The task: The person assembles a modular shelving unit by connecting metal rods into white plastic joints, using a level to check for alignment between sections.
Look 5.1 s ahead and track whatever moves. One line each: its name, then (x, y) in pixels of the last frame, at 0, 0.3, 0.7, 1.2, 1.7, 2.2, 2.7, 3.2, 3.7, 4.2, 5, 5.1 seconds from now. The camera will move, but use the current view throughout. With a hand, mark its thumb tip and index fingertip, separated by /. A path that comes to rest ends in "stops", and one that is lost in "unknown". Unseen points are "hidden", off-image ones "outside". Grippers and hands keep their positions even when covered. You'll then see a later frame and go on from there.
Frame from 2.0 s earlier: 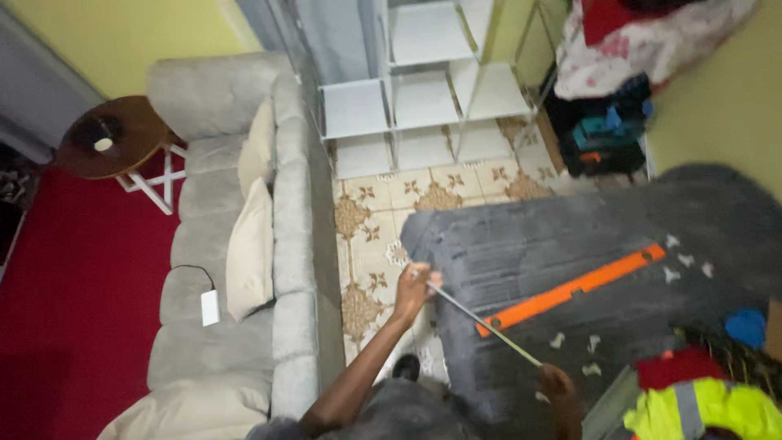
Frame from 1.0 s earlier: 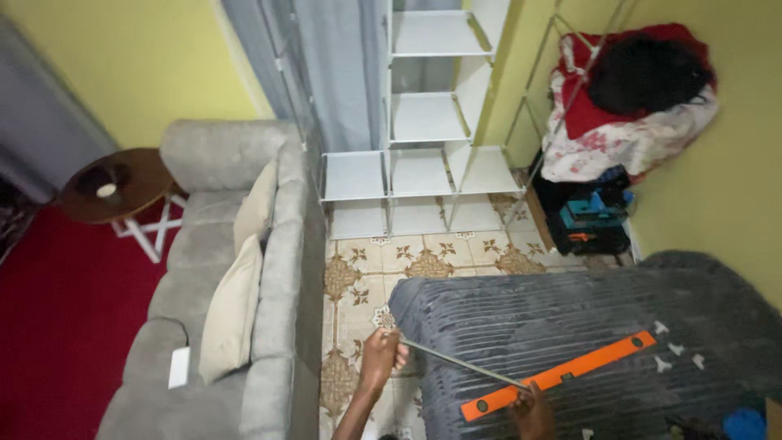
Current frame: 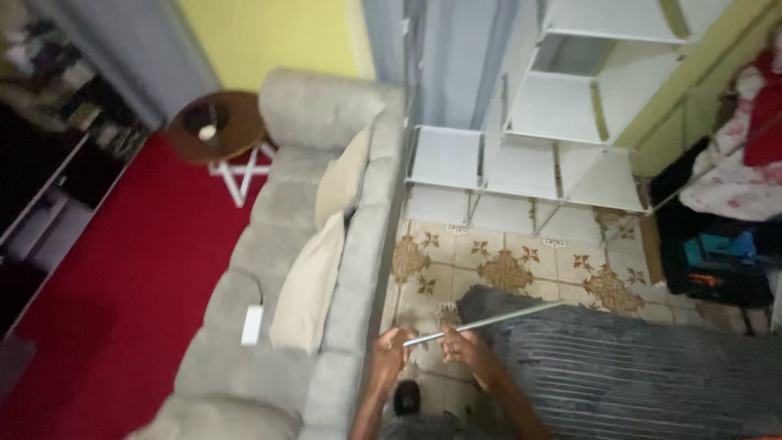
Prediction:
silver metal rod: (483, 323) (478, 285) (501, 214) (574, 66) outside outside outside outside outside outside outside outside
left hand: (407, 331)/(414, 342) (403, 288)/(409, 303) (454, 211)/(453, 222) (502, 48)/(507, 64) outside outside outside outside outside outside outside outside
right hand: (452, 327)/(445, 341) (449, 285)/(447, 298) (492, 218)/(484, 234) (546, 90)/(539, 109) outside outside outside outside outside outside outside outside

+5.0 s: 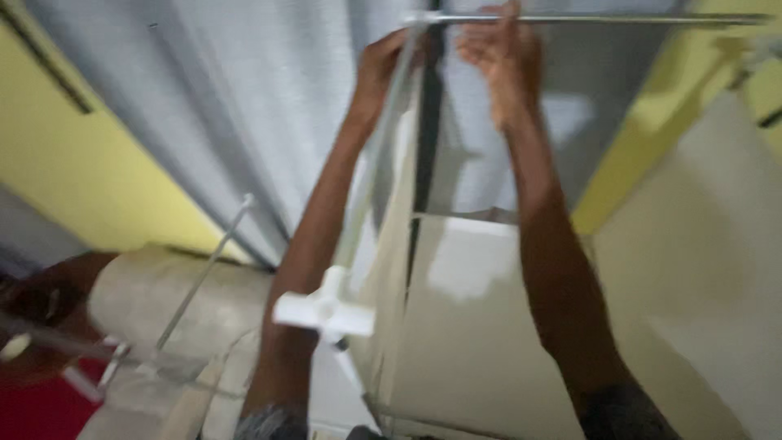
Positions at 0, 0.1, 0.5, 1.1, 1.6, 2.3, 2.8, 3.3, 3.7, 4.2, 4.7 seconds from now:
silver metal rod: (599, 18) (599, 19) (576, 14) (576, 14) (580, 14) (581, 23) (586, 26) (585, 25) (596, 24) hidden hidden
left hand: (422, 56)/(426, 45) (411, 70)/(408, 44) (284, 231)/(300, 231) (613, 188)/(626, 202) (659, 14)/(641, 24) (650, 21)/(661, 18) (657, 19)/(668, 19) (667, 31)/(676, 23) (672, 38)/(676, 26) (565, 159)/(571, 147) (551, 362)/(558, 334)
right hand: (513, 23)/(488, 19) (518, 25)/(495, 27) (632, 75)/(638, 57) (773, 77)/outside (761, 72)/outside outside outside outside (781, 48)/(772, 53) (580, 162)/(580, 131) (541, 341)/(547, 311)

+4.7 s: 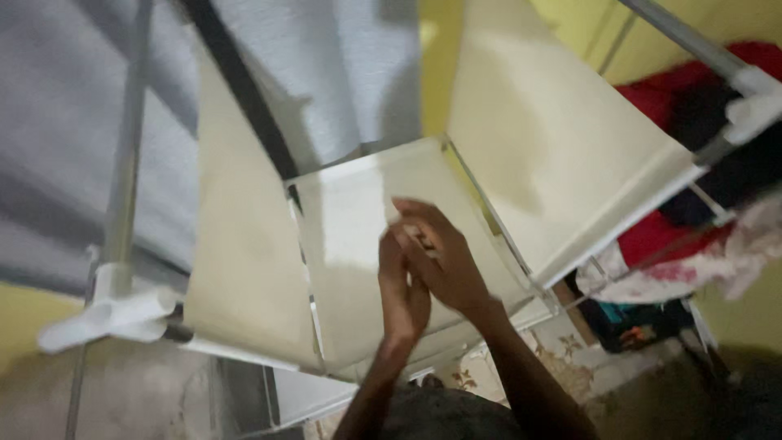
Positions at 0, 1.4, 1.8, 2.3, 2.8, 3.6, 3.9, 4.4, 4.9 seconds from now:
left hand: (419, 252)/(416, 227) outside outside unknown
right hand: (403, 240)/(402, 213) outside outside unknown

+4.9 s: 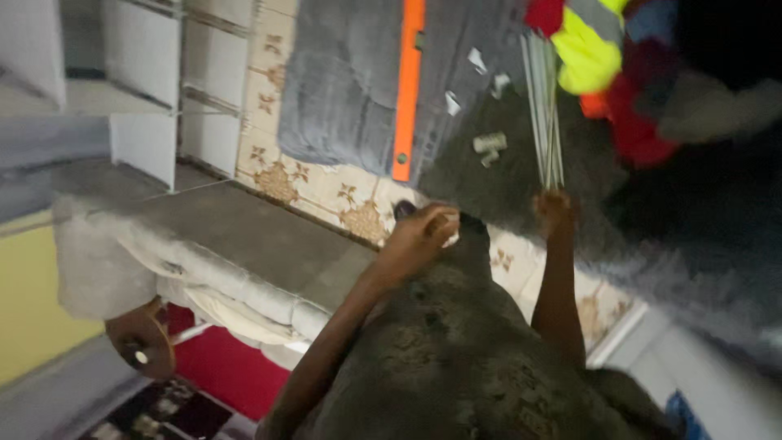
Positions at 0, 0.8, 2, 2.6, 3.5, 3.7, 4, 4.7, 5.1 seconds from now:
silver metal rod: (553, 120) (308, 228) (149, 197) (85, 179) (4, 195) (5, 186) outside outside outside
left hand: (455, 229)/(453, 209) (140, 334)/(179, 299) (72, 295)/(92, 288) (43, 261)/(66, 255) (16, 277)/(36, 267) outside/(11, 256) outside outside outside
right hand: (556, 184)/(542, 185) (385, 188)/(390, 186) (148, 116)/(157, 130) (59, 152)/(61, 155) outside/(7, 237) outside/(10, 221) outside outside outside

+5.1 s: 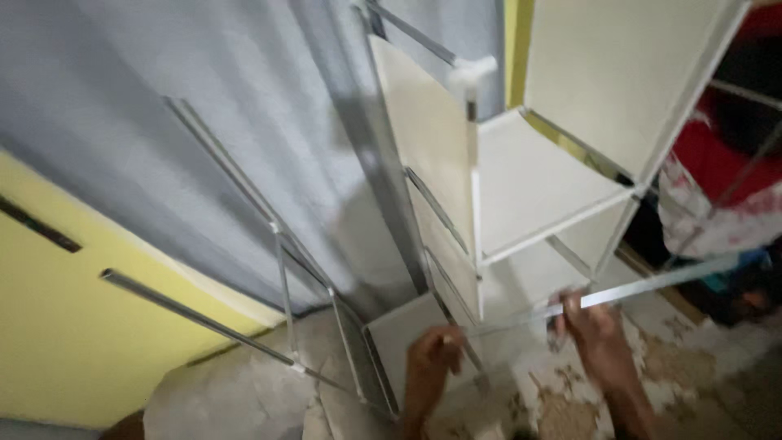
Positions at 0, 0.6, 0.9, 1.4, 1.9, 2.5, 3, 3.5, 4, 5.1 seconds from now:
silver metal rod: (599, 297) (681, 151) (677, 78) (592, 47) (595, 35) (589, 27) (594, 26) (595, 13) (619, 9) (627, 5)
left hand: (458, 336)/(468, 338) (514, 203)/(508, 199) (482, 145)/(473, 143) (485, 100)/(469, 90) (492, 81)/(497, 84) (487, 74)/(493, 77) (488, 76)/(497, 81) (496, 73)/(503, 77) (488, 79)/(493, 84) (585, 108)/(575, 113)
right hand: (572, 297)/(555, 307) (662, 150)/(625, 156) (696, 68)/(650, 74) (622, 27)/(596, 44) (634, 12)/(599, 35) (635, 5)/(598, 32) (633, 1)/(599, 29) outside/(594, 17) (600, 8)/(581, 19) outside

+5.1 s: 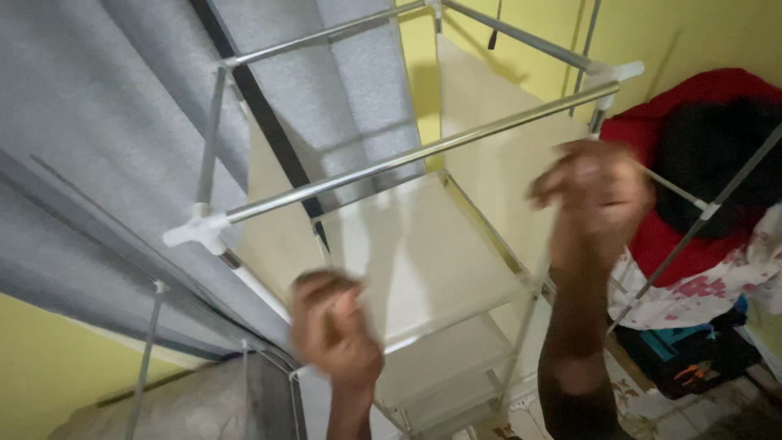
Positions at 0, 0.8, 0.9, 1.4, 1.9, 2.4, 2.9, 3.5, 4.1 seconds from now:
silver metal rod: (428, 150) (437, 146) (440, 145) (439, 144) (424, 141) (421, 140) (405, 148) (427, 138) (427, 138)
left hand: (347, 284)/(351, 278) (498, 127)/(512, 111) (497, 127)/(511, 111) (496, 126)/(509, 112) (492, 121)/(506, 107) (495, 122)/(508, 108) (499, 121)/(511, 112) (506, 137)/(516, 115) (492, 309)/(496, 315)
right hand: (593, 161)/(568, 167) (667, 69)/(616, 78) (676, 64)/(623, 79) (653, 67)/(620, 70) (653, 57)/(620, 69) (648, 60)/(619, 68) (632, 62)/(606, 68) (602, 80)/(580, 81) (517, 294)/(512, 291)

